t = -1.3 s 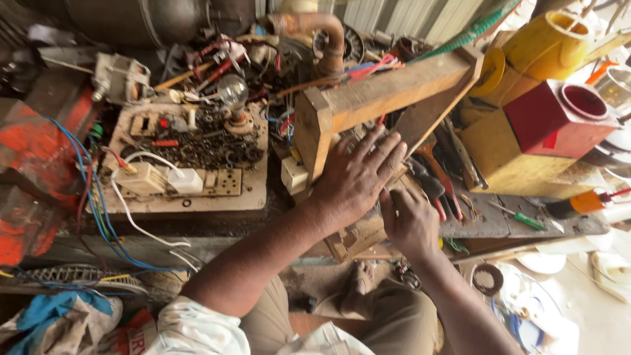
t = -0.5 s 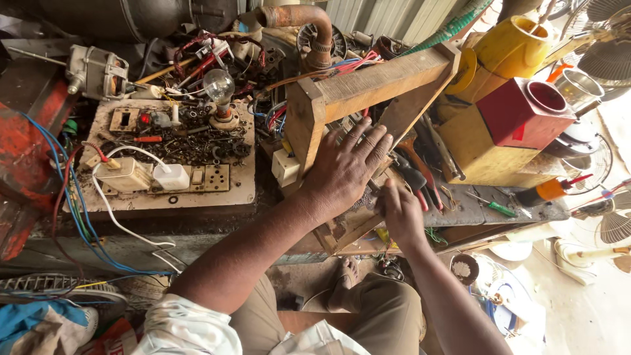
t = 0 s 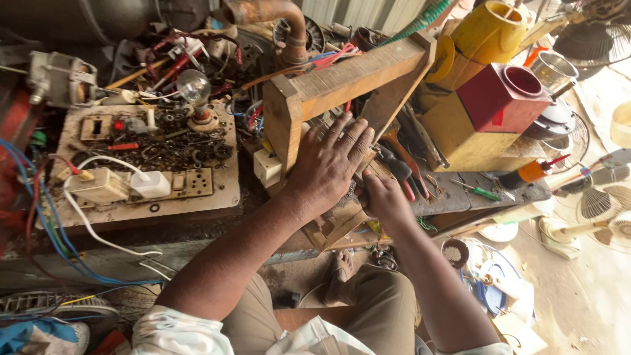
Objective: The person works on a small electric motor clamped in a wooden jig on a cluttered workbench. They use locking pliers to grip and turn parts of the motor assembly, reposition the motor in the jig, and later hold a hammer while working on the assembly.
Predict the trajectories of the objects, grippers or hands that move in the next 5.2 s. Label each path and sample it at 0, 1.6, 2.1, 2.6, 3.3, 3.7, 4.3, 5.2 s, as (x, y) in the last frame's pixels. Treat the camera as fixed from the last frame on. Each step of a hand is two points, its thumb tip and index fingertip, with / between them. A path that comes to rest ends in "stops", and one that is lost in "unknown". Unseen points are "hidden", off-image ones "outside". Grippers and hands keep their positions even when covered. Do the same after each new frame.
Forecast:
silver locking pliers: (426, 138) (426, 138) (426, 138) (426, 138) (433, 140) (456, 226) (389, 259) (374, 242)
left hand: (352, 159)/(367, 127) outside outside (347, 199)/(361, 157) (342, 206)/(356, 149) (395, 207)/(391, 168) (366, 243)/(366, 247) (355, 227)/(358, 228)
right hand: (366, 176)/(367, 181) (358, 184)/(365, 182) (356, 185)/(362, 182) (416, 160)/(435, 150) (423, 166)/(437, 153) (436, 260)/(429, 262) (402, 295)/(390, 292) (409, 281)/(386, 282)

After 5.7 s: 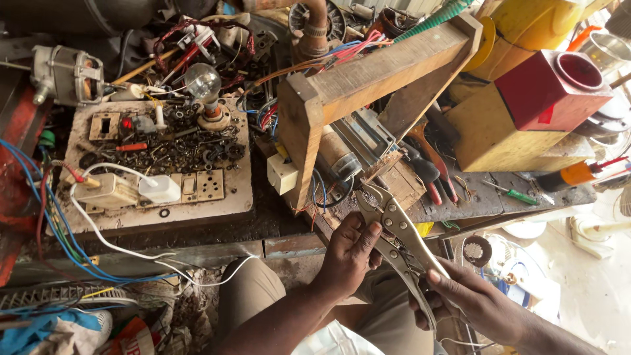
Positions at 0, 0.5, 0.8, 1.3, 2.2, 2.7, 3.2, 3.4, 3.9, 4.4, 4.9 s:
silver locking pliers: (404, 242) (403, 240) (404, 239) (404, 240) (399, 239) (396, 235) (397, 230) (402, 235) (395, 252) (394, 239) (401, 255)
left hand: (376, 226)/(381, 229) (375, 228)/(381, 227) (373, 226)/(380, 228) (365, 221)/(375, 220) (391, 210)/(392, 200) (407, 202)/(407, 191) (395, 197)/(397, 189) (386, 207)/(386, 197) (368, 239)/(379, 212) (351, 236)/(373, 222) (350, 234)/(369, 224)
right hand: (435, 274)/(411, 270) (423, 281)/(415, 286) (417, 290)/(417, 291) (411, 289)/(414, 283) (430, 272)/(431, 245) (440, 257)/(446, 240) (416, 261)/(428, 231) (434, 281)/(425, 237) (419, 325)/(412, 290) (428, 307)/(405, 287) (417, 321)/(416, 279)

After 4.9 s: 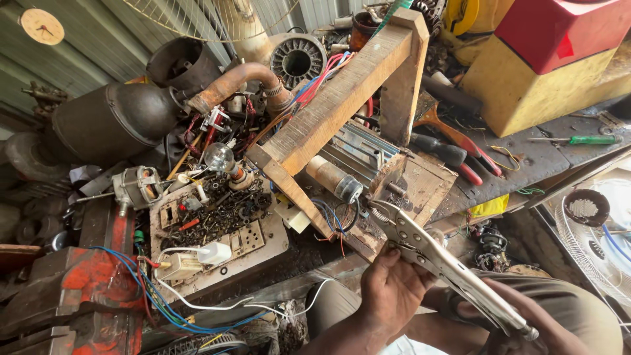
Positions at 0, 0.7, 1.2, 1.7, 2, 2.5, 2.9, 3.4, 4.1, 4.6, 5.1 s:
silver locking pliers: (444, 264) (436, 257) (435, 264) (434, 258) (435, 266) (454, 255) (434, 266) (452, 255) (433, 253) (429, 256) (445, 264)
left hand: (393, 251)/(411, 235) (388, 257)/(434, 238) (408, 253)/(439, 242) (422, 275)/(450, 257) (408, 265)/(450, 256) (396, 265)/(466, 239) (400, 272)/(451, 254) (418, 271)/(472, 239) (400, 254)/(481, 236) (397, 280)/(450, 254) (422, 260)/(466, 251)
right hand: (509, 327)/(494, 278) (508, 327)/(494, 296) (514, 323)/(491, 290) (508, 332)/(501, 304) (507, 338)/(511, 308) (514, 319)/(509, 281) (520, 329)/(515, 297) (510, 303)/(506, 278) (505, 310)/(498, 282) (507, 350)/(502, 331) (552, 341)/(535, 314)

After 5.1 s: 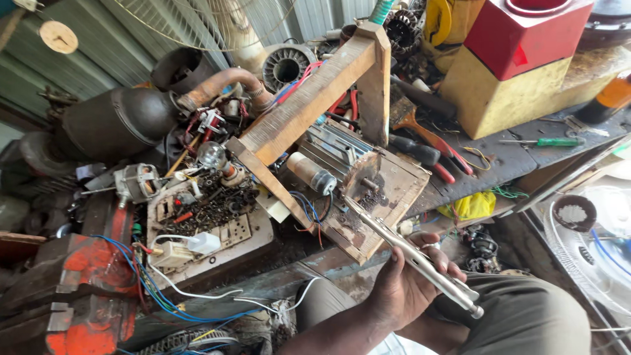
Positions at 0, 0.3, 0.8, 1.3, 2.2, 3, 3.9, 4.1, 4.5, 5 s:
left hand: (393, 250)/(434, 243) (411, 259)/(428, 241) (419, 260)/(420, 237) (383, 233)/(432, 222) (366, 232)/(432, 229) (392, 235)/(437, 237) (429, 251)/(431, 229) (427, 253)/(434, 227) (430, 244)/(431, 234) (436, 283)/(435, 250)
right hand: (518, 332)/(505, 307) (512, 309)/(500, 286) (513, 295)/(537, 257) (483, 285)/(465, 269) (494, 298)/(468, 275) (501, 302)/(506, 263) (469, 309)/(484, 272) (470, 307)/(491, 271) (465, 308)/(487, 279) (481, 316)/(490, 285)

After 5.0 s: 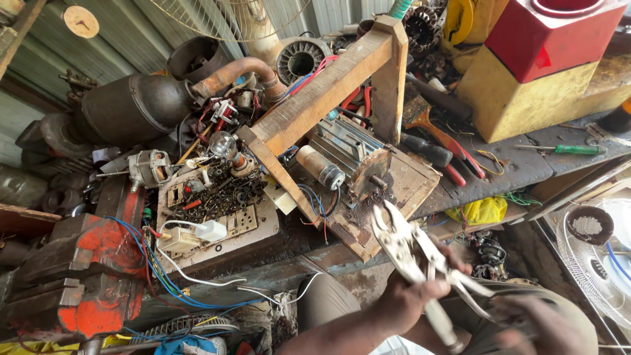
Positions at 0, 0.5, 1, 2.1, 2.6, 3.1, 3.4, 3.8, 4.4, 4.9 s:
silver locking pliers: (422, 268) (319, 150) (332, 64) (340, 67) (337, 67) (338, 76) (316, 72) (308, 74) (294, 79) (299, 80)
long thin rusty bolt: hidden hidden hidden (359, 194) (357, 193) (420, 224) (495, 207) (486, 154) (477, 146) (476, 145)
left hand: (440, 286)/(442, 254) (303, 159)/(276, 110) (330, 88)/(301, 51) (333, 90)/(301, 59) (327, 92)/(298, 58) (313, 89)/(299, 58) (315, 95)/(298, 53) (309, 93)/(295, 49) (293, 103)/(286, 67) (295, 101)/(295, 56)
right hand: (485, 323)/(496, 293) (382, 235)/(391, 216) (358, 202)/(363, 195) (363, 202)/(369, 195) (362, 203)/(368, 197) (455, 257)/(466, 253) (522, 244)/(535, 241) (497, 170)/(509, 161) (494, 175)/(498, 168) (493, 174)/(498, 169)

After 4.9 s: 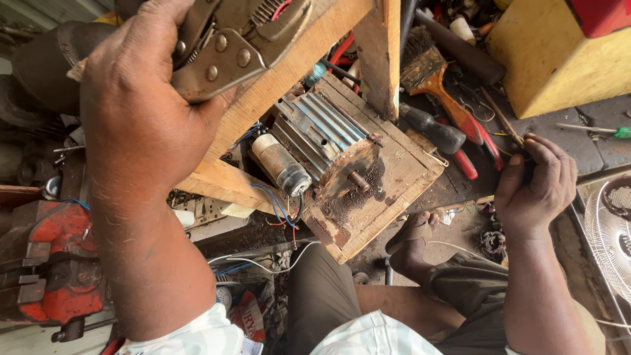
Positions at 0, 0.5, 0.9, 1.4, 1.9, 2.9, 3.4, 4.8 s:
silver locking pliers: (222, 47) (222, 47) (222, 46) (245, 80) (431, 247) (490, 221) (470, 221) (489, 185)
long thin rusty bolt: (502, 117) (503, 117) (503, 117) (510, 130) (510, 130) (510, 130) (510, 130) hidden
left hand: (227, 77)/(199, 10) (239, 74)/(196, 18) (231, 72)/(193, 17) (235, 109)/outside (464, 255)/(444, 235) (504, 216)/(513, 204) (477, 214)/(496, 207) (475, 173)/(518, 162)
right hand: (519, 154)/(526, 148) (518, 157)/(523, 149) (514, 153)/(524, 146) (472, 234)/(490, 212) (440, 291)/(441, 257) (524, 269)/(533, 210) (492, 267)/(511, 205) (525, 214)/(531, 151)

